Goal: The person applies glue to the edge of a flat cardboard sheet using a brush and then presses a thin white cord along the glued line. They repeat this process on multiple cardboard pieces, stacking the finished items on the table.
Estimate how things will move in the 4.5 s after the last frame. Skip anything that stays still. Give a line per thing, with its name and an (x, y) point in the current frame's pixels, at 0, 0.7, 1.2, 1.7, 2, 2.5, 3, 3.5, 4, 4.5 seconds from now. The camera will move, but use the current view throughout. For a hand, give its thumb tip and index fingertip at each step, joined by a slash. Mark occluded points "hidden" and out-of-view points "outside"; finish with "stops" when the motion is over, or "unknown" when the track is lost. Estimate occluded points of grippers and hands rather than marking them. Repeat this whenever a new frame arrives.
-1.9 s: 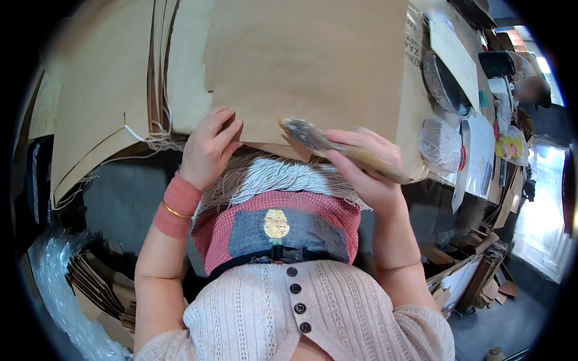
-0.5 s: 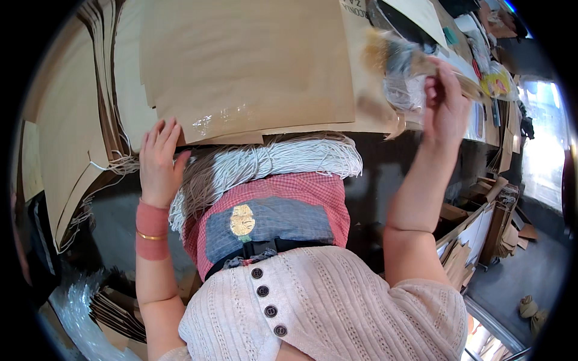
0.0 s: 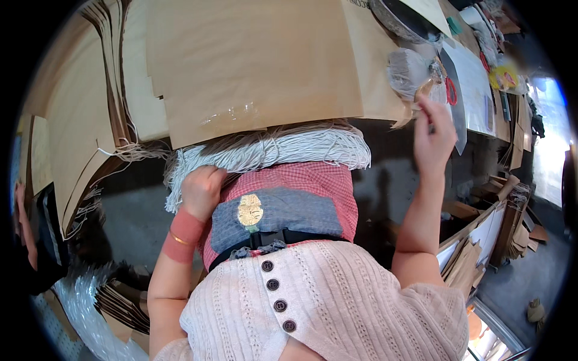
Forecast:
flat brown cardboard sheet: (253, 50) (253, 50) (253, 50) (253, 50) (253, 50) (253, 50) (245, 55) (247, 49) (239, 20) (80, 99)
thin white cord: hidden (268, 120) (267, 108) (274, 111) (268, 113) (268, 113) hidden hidden hidden (203, 142)
left hand: (220, 180)/(222, 177) (134, 160)/(136, 156) (174, 133)/(172, 133) (184, 135)/(188, 123) (182, 135)/(187, 122) (193, 148)/(197, 125) (188, 121)/(182, 121) (219, 150)/(187, 105) (177, 131)/(178, 120) (80, 220)/(86, 220)
right hand: (421, 112)/(419, 95) (394, 120)/(388, 112) (350, 105)/(358, 96) (353, 105)/(361, 98) (340, 115)/(355, 111) (344, 108)/(354, 105) (330, 100)/(331, 94) (302, 121)/(327, 85) (379, 125)/(373, 86) (211, 95)/(204, 83)

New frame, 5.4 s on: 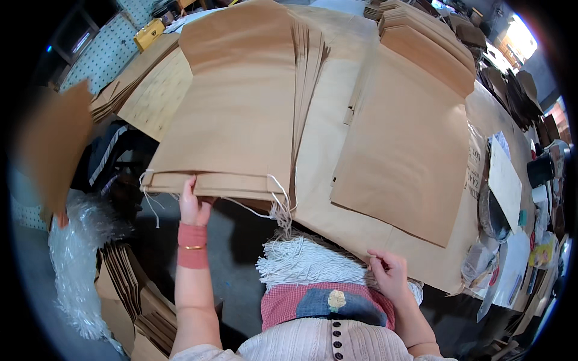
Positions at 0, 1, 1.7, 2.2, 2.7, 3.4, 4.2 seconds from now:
wooden-handled glue brush: (483, 269) (483, 269) (483, 269) (483, 269) (493, 265) (513, 226) (429, 255)
flat brown cardboard sheet: (235, 104) (276, 34) stops
flat brown cardboard sheet: (406, 140) (405, 142) (395, 180) stops
stack of corded brown sheets: (239, 113) (269, 52) stops
stack of plain brown sheets: (406, 144) (404, 146) (394, 184) stops
left hand: (192, 175)/(203, 167) (356, 146)/(349, 139) (327, 185)/(318, 167) (331, 230)/(354, 187) (353, 237)/(368, 200) (318, 272)/(320, 271) (311, 253)/(313, 248)
right hand: (373, 259)/(370, 252) (448, 199)/(450, 197) (434, 243)/(444, 233) (410, 255)/(426, 225) (477, 276)/(478, 267) (517, 219)/(517, 225) (428, 256)/(434, 248)

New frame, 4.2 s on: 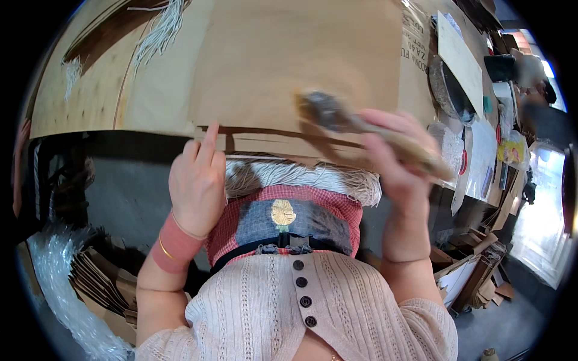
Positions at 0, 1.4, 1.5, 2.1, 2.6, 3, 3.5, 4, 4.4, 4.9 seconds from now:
wooden-handled glue brush: (370, 131) (471, 134) (463, 142) (445, 149) stops
flat brown cardboard sheet: (298, 54) (298, 54) (298, 54) (298, 54) (298, 54) (298, 54) (305, 46) (322, 46) (322, 42) (186, 31)
thin white cord: hidden hidden hidden (325, 125) (310, 113) (307, 115) (358, 139) (401, 165) (395, 134) (284, 108)
left hand: (213, 168)/(214, 161) (225, 159)/(223, 157) (228, 178)/(225, 177) (173, 120)/(176, 119) (210, 101)/(211, 97) (231, 124)/(243, 106) (235, 100)/(227, 99) (249, 129)/(227, 84) (213, 107)/(194, 84) (113, 155)/(117, 161)
right hand: (371, 133)/(376, 120) (472, 145)/(473, 136) (462, 150)/(464, 139) (413, 156)/(411, 150) (385, 139)/(389, 133) (381, 135)/(384, 130) (376, 117)/(378, 113) (356, 131)/(391, 113) (396, 136)/(401, 124) (318, 118)/(319, 105)

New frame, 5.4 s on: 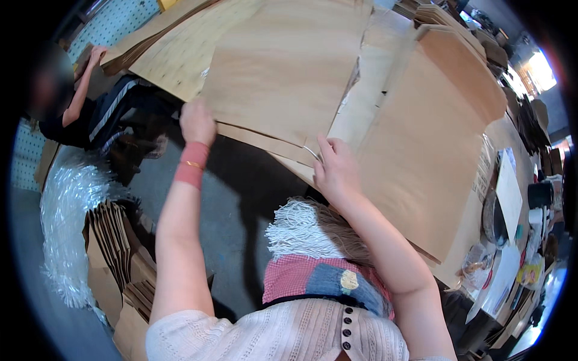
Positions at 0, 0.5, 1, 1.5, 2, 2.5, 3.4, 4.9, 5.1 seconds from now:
wooden-handled glue brush: (471, 271) (471, 271) (471, 271) (483, 264) (431, 252) (420, 223) (417, 220) (483, 271) (483, 271)
flat brown cardboard sheet: (284, 68) (395, 140) stops
thin white cord: (311, 152) (329, 174) stops
thin white cord: hidden hidden hidden hidden hidden hidden hidden (396, 276) (422, 238)
left hand: (211, 108)/(203, 101) (252, 133)/(244, 110) (249, 183)/(246, 171) (329, 251)/(331, 248) (322, 243)/(327, 237) (353, 217)/(351, 210) (332, 216)/(330, 215) (342, 230)/(338, 228) (348, 185)/(351, 183)
right hand: (318, 161)/(323, 142) (270, 160)/(275, 123) (444, 248)/(445, 243) (481, 269)/(485, 265) (434, 245)/(433, 244) (419, 216)/(417, 222) (415, 220)/(413, 222) (399, 295)/(397, 288) (450, 267)/(451, 263)

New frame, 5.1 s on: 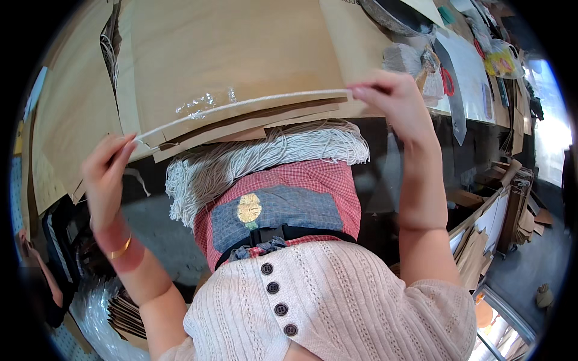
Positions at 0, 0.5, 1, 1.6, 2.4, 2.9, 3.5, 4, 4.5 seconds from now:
flat brown cardboard sheet: (233, 50) (233, 50) (233, 50) (218, 56) (222, 59) (218, 62) (196, 20) (60, 116) (69, 94)
thin white cord: (242, 102) (246, 98) (238, 103) (227, 98) (346, 123) (136, 149) stops
left hand: (126, 147)/(130, 141) (159, 127)/(154, 122) (180, 151)/(177, 121) (171, 139)/(168, 117) (164, 127)/(163, 129) (231, 137)/(199, 92) (162, 135)/(147, 129) (75, 202)/(80, 204) (81, 181)/(71, 181)
right hand: (350, 95)/(347, 90) (328, 89)/(337, 85) (317, 87)/(317, 85) (322, 79)/(324, 83) (317, 78)/(325, 82) (243, 125)/(241, 85) (360, 88)/(359, 70) (194, 90)/(192, 76) (201, 183)/(196, 165)

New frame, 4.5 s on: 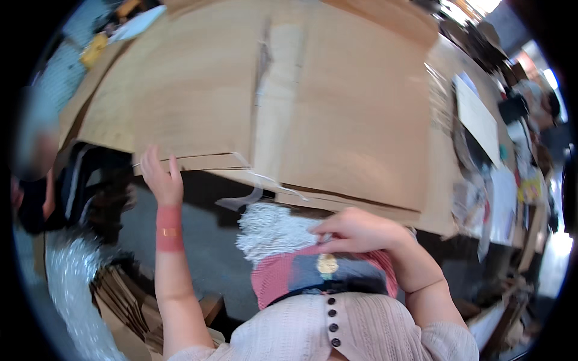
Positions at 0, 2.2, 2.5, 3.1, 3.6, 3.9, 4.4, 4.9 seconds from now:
wooden-handled glue brush: (474, 212) (360, 180) (369, 175) (438, 182) (472, 205) stops
thin white cord: hidden hidden hidden hidden (366, 269) (378, 208) (357, 179) (364, 182)
left hand: (168, 156)/(158, 148) (293, 205)/(295, 200) (293, 202)/(293, 199) (287, 198)/(285, 197) (345, 300)/(336, 294) (263, 189)/(262, 192) (274, 166)/(273, 159) (283, 178)/(296, 168)
right hand: (322, 238)/(316, 220) (353, 184)/(355, 174) (357, 177)/(361, 173) (440, 170)/(433, 172) (394, 241)/(399, 217) (436, 225)/(434, 217) (414, 192)/(419, 190) (408, 199)/(421, 199)

